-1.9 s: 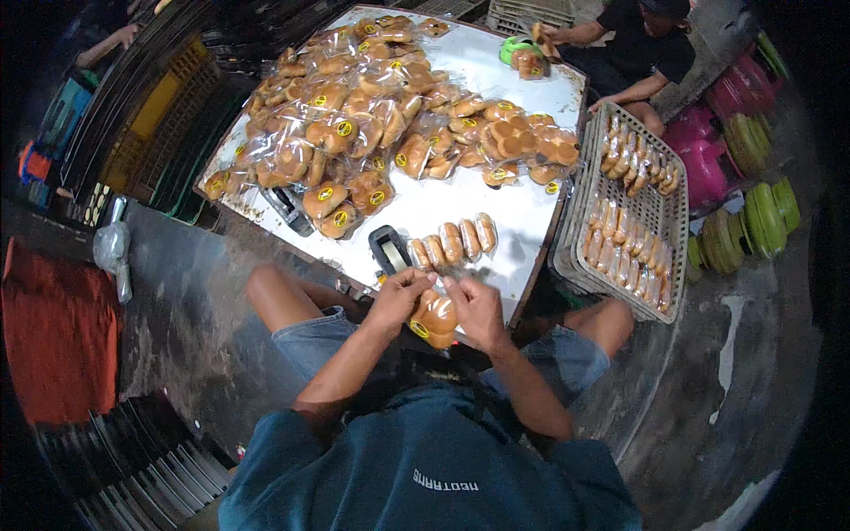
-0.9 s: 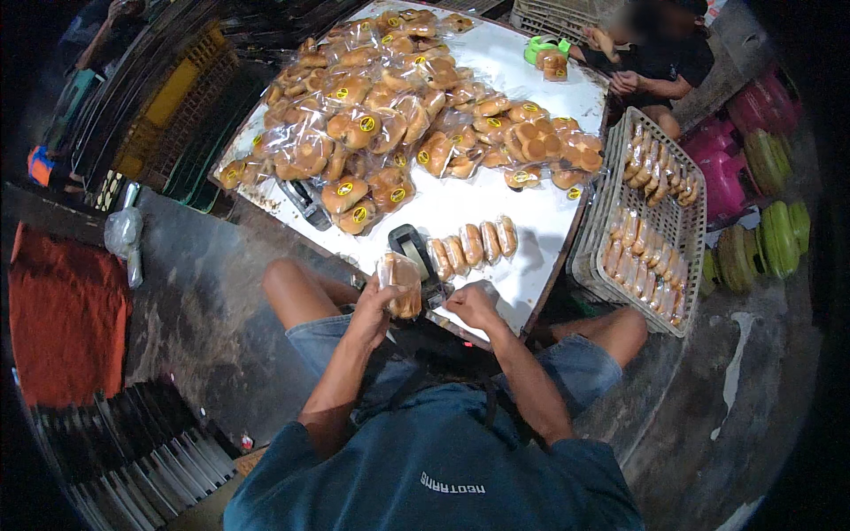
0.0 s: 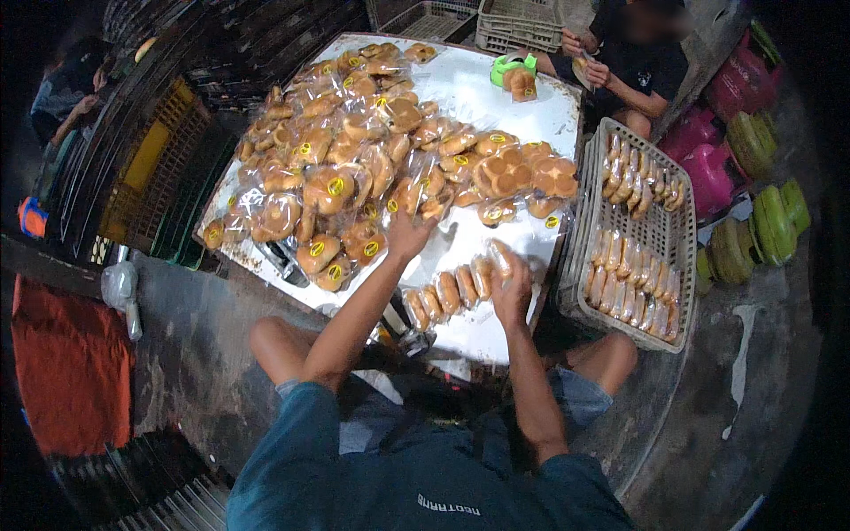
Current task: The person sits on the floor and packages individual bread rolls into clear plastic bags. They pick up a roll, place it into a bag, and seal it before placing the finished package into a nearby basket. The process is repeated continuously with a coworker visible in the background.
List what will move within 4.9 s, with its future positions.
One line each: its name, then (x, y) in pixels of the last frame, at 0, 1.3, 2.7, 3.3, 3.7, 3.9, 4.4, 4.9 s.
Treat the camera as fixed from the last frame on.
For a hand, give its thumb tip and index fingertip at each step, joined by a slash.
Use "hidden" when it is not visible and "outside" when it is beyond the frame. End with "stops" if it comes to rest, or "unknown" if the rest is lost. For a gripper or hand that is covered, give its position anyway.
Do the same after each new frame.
bagged bread roll: (406, 196) (438, 367) (407, 377) (370, 353) (417, 353) (434, 363) (513, 265) (535, 249)
row of bagged bread rolls: (466, 284) (466, 284) (466, 284) (466, 284) (466, 284) (466, 284) (463, 284) (483, 256)
left hand: (432, 222)/(402, 205) (430, 328)/(451, 325) (410, 356)/(392, 332) (371, 348)/(374, 330) (433, 365)/(432, 333) (430, 337)/(444, 339) (445, 283)/(449, 285) (478, 261)/(451, 244)
right hand: (491, 272)/(512, 254) (457, 338)/(461, 311) (420, 372)/(422, 350) (419, 354)/(428, 355) (427, 352)/(442, 356) (445, 357)/(451, 327) (487, 275)/(515, 248) (499, 267)/(544, 230)

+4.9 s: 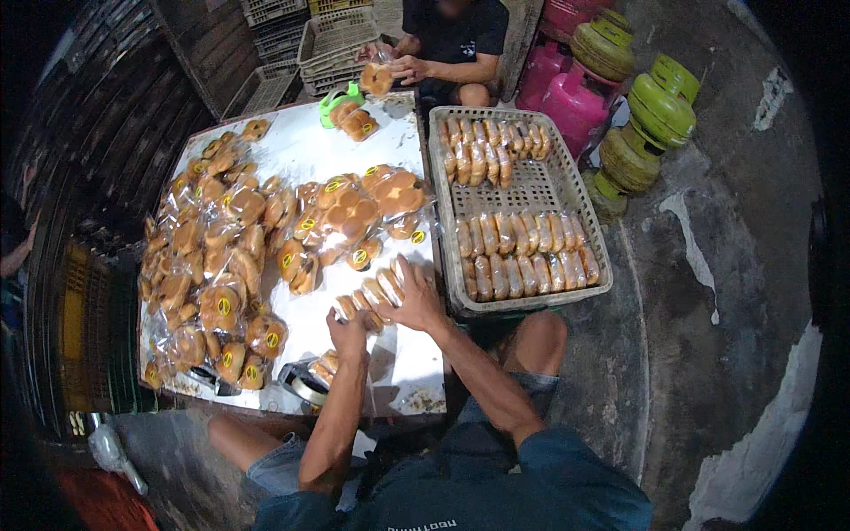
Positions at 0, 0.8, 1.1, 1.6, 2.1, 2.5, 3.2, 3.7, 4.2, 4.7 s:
bagged bread roll: (389, 285) (496, 190) (488, 196) (488, 196) (488, 196) (488, 196) (488, 196) hidden hidden hidden
bagged bread roll: (402, 276) (509, 193) (492, 190) (497, 194) (504, 199) (504, 199) (504, 199) hidden hidden hidden
row of bagged bread rolls: (364, 303) (468, 192) stops
bagged bread roll: hidden hidden hidden (351, 216) (380, 380) (390, 442) (342, 432) (349, 428) (357, 435) (334, 414)
left hand: (364, 308)/(337, 302) (466, 216)/(446, 200) (413, 213)/(385, 197) (350, 239)/(340, 220) (373, 381)/(369, 361) (326, 400)/(354, 400) (314, 395)/(337, 382) (355, 405)/(351, 397) (335, 394)/(336, 401) (322, 410)/(322, 399)
right hand: (380, 307)/(407, 252) (496, 186)/(515, 179) (473, 184)/(502, 177) (446, 218)/(472, 168) (380, 373)/(381, 335) (358, 400)/(372, 404) (347, 397)/(344, 365) (356, 387)/(344, 382) (347, 399)/(355, 394) (333, 418)/(335, 389)

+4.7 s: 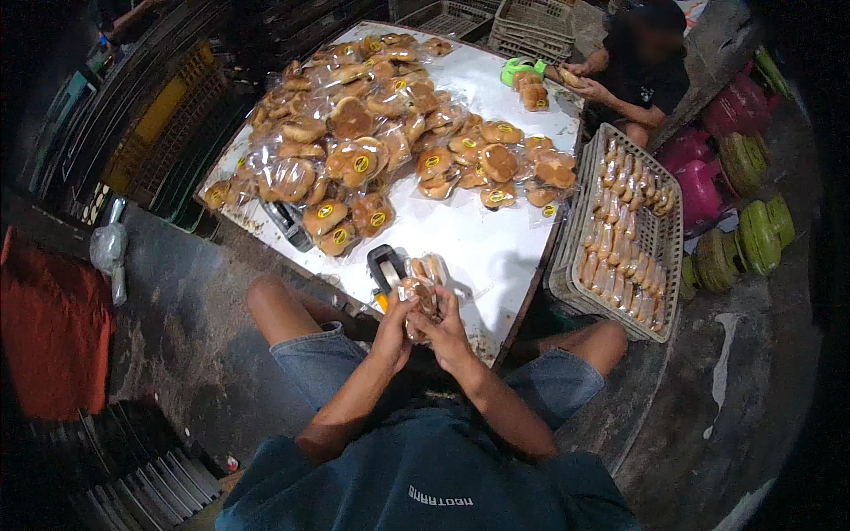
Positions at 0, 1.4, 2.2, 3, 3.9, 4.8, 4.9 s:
bagged bread roll: (420, 308) hidden hidden (449, 263) stops
bagged bread roll: hidden (440, 268) (477, 252) (459, 336) (444, 328) (407, 325) (412, 325)
left hand: (406, 300)/(407, 291) (401, 244)/(416, 252) (454, 247)/(460, 245) (460, 324)/(467, 314) (458, 311)/(453, 302) (412, 304)/(397, 286) (410, 306)/(396, 286)
right hand: (416, 311)/(424, 289) (443, 284)/(460, 255) (484, 254)/(485, 247) (489, 297)/(482, 295) (489, 290)/(474, 272) (423, 323)/(423, 312) (420, 323)/(422, 310)

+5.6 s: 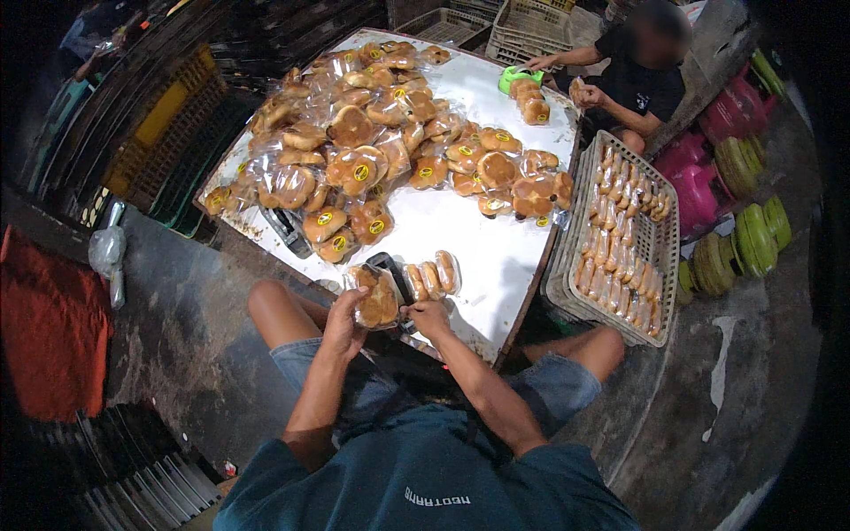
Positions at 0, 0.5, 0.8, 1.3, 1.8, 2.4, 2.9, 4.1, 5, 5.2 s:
bagged bread roll: (373, 296) (401, 299) (423, 309) (459, 266) stops
bagged bread roll: hidden hidden hidden (473, 181) (503, 189) (469, 299) (456, 315) (444, 342) (379, 314) (364, 304)
left hand: (359, 291)/(370, 285) (409, 314)/(405, 284) (429, 322)/(435, 305) (470, 187)/(458, 189) (495, 210)/(493, 203) (460, 248)/(462, 261) (432, 263)/(453, 268) (446, 296)/(448, 297) (369, 304)/(377, 297) (355, 296)/(366, 289)
right hand: (400, 311)/(406, 315) (426, 314)/(434, 322) (434, 315)/(449, 305) (451, 280)/(472, 259) (506, 257)/(498, 253) (497, 287)/(489, 278) (487, 286)/(492, 283) (459, 310)/(459, 305) (401, 307)/(413, 313) (400, 318)/(408, 322)

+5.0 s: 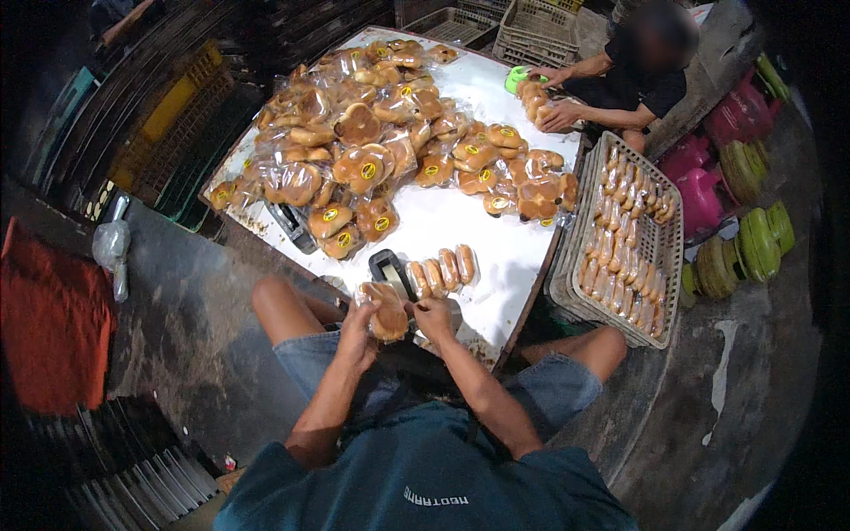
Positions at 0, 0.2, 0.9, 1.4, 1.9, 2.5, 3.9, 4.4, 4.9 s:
bagged bread roll: (384, 311) (370, 300) (430, 323) (473, 267) (476, 264) stops
bagged bread roll: hidden hidden hidden (504, 192) (523, 237) (463, 346) (454, 326) (447, 338) (429, 316)
left hand: (374, 300)/(382, 294) (361, 291)/(371, 285) (429, 302)/(435, 302) (504, 204)/(488, 191) (511, 223)/(508, 229) (451, 328)/(458, 318) (462, 311)/(457, 294) (442, 304)/(438, 306) (423, 291)/(415, 294)
right hand: (406, 304)/(417, 310) (405, 315)/(413, 320) (441, 323)/(447, 295) (457, 281)/(486, 259) (502, 259)/(551, 245) (458, 312)/(467, 304) (484, 294)/(469, 281) (453, 311)/(460, 306) (432, 313)/(442, 315)

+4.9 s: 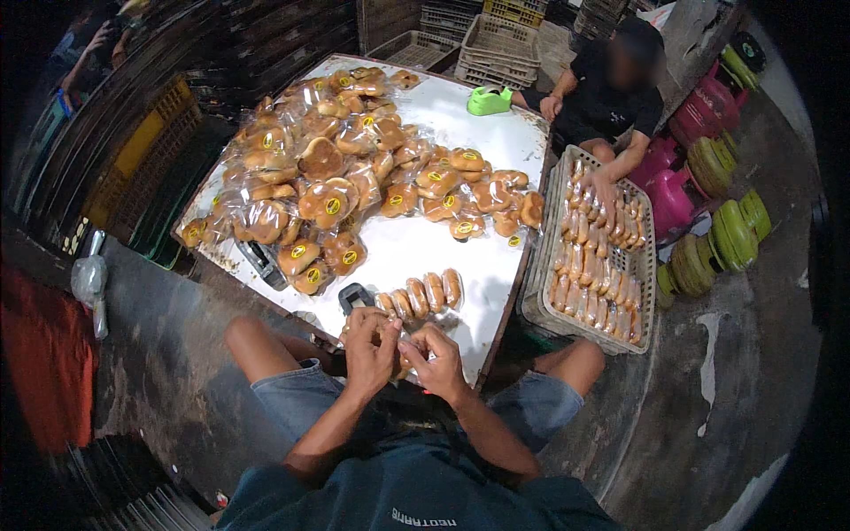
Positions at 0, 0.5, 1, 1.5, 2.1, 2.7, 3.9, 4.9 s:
bagged bread roll: (400, 348) (390, 345) (350, 331) (391, 326) (477, 269) hidden (466, 280) (466, 280)
bagged bread roll: (398, 199) (398, 199) (398, 199) (398, 199) (398, 199) (467, 277) (433, 355) (386, 354)
left hand: (392, 323)/(385, 326) (387, 332)/(374, 315) (334, 323)/(346, 320) (408, 344)/(404, 313) (418, 229)/(404, 228) (450, 301)/(439, 255) (443, 351)/(441, 331) (389, 331)/(373, 317)
right hand: (403, 344)/(413, 345) (396, 349)/(400, 326) (378, 342)/(385, 344) (408, 334)/(419, 339) (461, 288)/(482, 275) (472, 274)/(468, 267) (454, 328)/(444, 306) (399, 352)/(406, 331)

